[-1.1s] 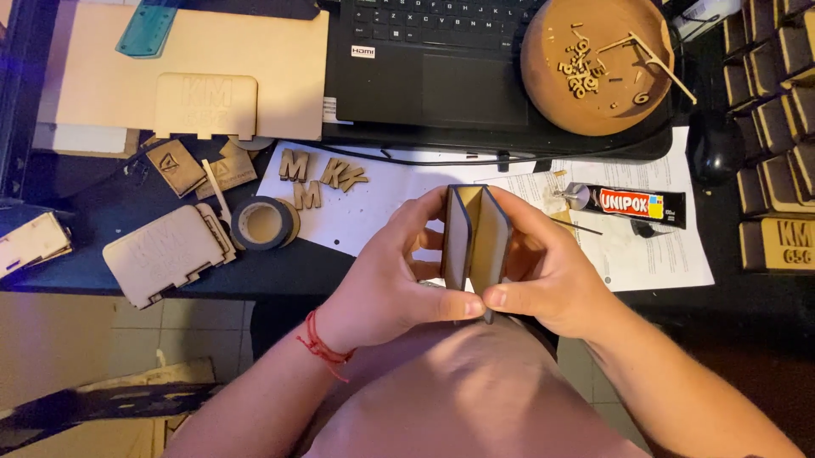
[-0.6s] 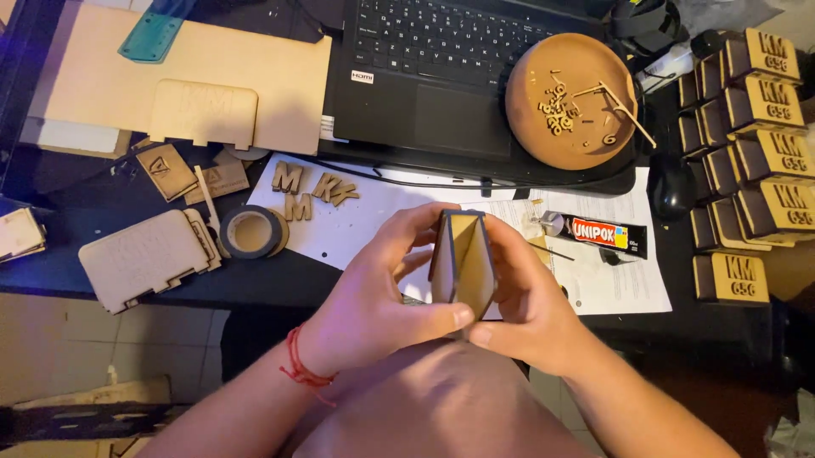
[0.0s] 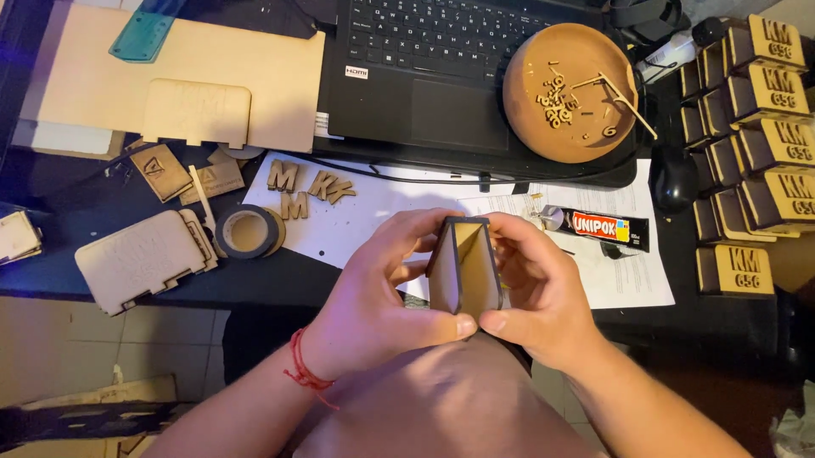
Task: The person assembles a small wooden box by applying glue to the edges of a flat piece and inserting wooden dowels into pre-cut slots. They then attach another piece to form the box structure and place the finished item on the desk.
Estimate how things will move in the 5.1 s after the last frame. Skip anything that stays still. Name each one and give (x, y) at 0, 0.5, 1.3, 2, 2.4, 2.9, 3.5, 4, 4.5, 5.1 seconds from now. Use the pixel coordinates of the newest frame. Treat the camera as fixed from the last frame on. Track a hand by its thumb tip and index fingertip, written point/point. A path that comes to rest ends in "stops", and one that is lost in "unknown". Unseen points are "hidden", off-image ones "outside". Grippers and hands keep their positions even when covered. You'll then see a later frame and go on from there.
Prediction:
small laser-cut wooden box: (465, 268) (468, 268) (460, 250) (466, 254) (465, 250) (447, 234) (430, 242) (398, 248) (483, 306) (737, 350)
left hand: (469, 324)/(465, 220) (469, 315)/(463, 204) (461, 304)/(433, 194) (475, 306)/(437, 198) (477, 301)/(428, 197) (456, 300)/(455, 279) (416, 290)/(413, 264) (360, 270)/(357, 268) (398, 293)/(404, 281) (603, 356)/(613, 338)
right hand: (488, 317)/(485, 218) (503, 279)/(481, 212) (468, 310)/(445, 214) (486, 320)/(456, 207) (465, 306)/(463, 199) (451, 279)/(437, 201) (430, 287)/(439, 199) (451, 304)/(454, 217) (630, 373)/(602, 345) (782, 374)/(774, 365)

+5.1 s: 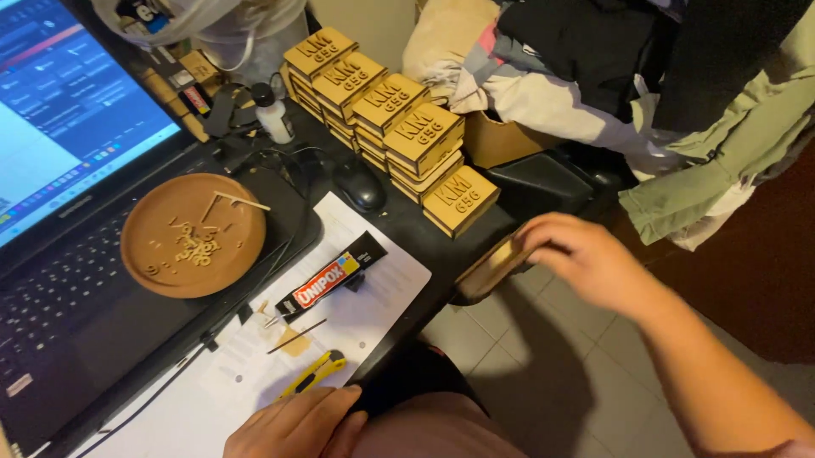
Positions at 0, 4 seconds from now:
left hand: (361, 410)/(353, 389) outside
right hand: (529, 256)/(521, 253) (420, 365)/(406, 355)

